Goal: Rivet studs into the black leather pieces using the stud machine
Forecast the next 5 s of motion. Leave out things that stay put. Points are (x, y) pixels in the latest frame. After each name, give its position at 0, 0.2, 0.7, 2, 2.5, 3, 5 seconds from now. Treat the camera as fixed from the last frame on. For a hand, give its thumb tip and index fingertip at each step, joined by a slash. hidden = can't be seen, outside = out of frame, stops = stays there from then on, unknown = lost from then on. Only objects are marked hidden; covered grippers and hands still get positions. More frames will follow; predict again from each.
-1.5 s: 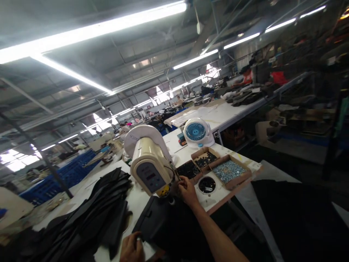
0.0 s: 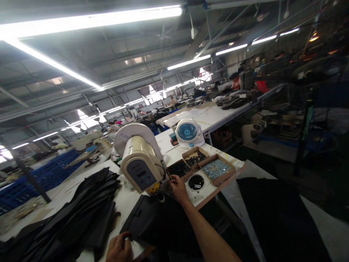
right hand: (171, 184)/(170, 177) (171, 184)/(170, 177) (171, 184)/(170, 177) (170, 184)/(170, 178) (171, 184)/(170, 176) (171, 184)/(170, 176) (169, 181)/(172, 168)

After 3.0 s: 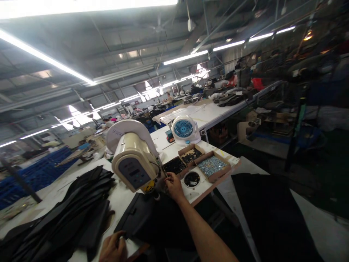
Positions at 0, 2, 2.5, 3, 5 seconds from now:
right hand: (166, 182)/(166, 174) (164, 179)/(167, 166) (159, 175)/(161, 160) unknown

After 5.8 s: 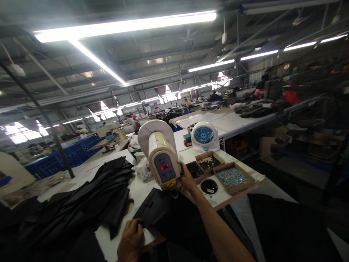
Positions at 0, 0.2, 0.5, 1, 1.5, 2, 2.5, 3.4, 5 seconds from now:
right hand: (176, 174)/(178, 161) (179, 178)/(182, 165) (185, 192)/(184, 188) (183, 201)/(185, 204) (171, 194)/(173, 189) (172, 193)/(172, 191) (172, 193)/(171, 191) (169, 194)/(171, 192) (170, 194)/(168, 190)

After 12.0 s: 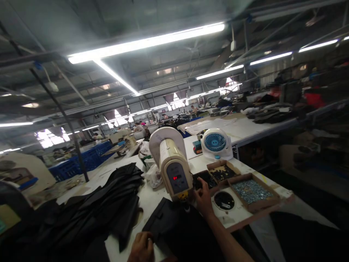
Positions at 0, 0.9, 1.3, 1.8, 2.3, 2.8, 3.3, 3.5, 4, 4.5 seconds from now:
black leather piece: (180, 229) (184, 239) (185, 240) (185, 237) (187, 236) (187, 240) (186, 237) (186, 238) (185, 243) (186, 239)
left hand: (147, 240)/(153, 239) (147, 243)/(151, 240) (147, 243)/(151, 240) (148, 236)/(151, 234) (162, 226)/(155, 224) (163, 219)/(155, 216) (166, 225)/(162, 215) (166, 227)/(162, 216) (162, 231)/(161, 218) (163, 227)/(162, 216)
right hand: (195, 190)/(199, 179) (198, 214)/(196, 214) (198, 213)/(198, 206) (197, 214)/(198, 209) (196, 217)/(197, 212) (197, 218)/(197, 212) (197, 217)/(197, 212) (196, 218)/(197, 213) (198, 218)/(197, 212) (197, 215)/(196, 211)

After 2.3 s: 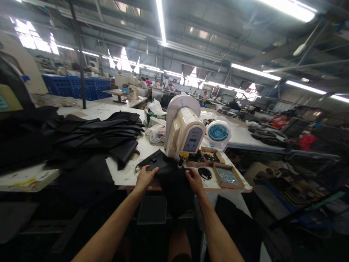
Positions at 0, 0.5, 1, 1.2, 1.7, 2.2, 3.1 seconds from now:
left hand: (157, 167)/(150, 165) (159, 163)/(151, 159) (160, 168)/(158, 161) stops
right hand: (185, 172)/(185, 170) (185, 173)/(185, 171) (186, 172)/(185, 170) (186, 172)/(185, 170) (186, 174)/(184, 171) (187, 172)/(185, 170) (180, 160)/(181, 156)

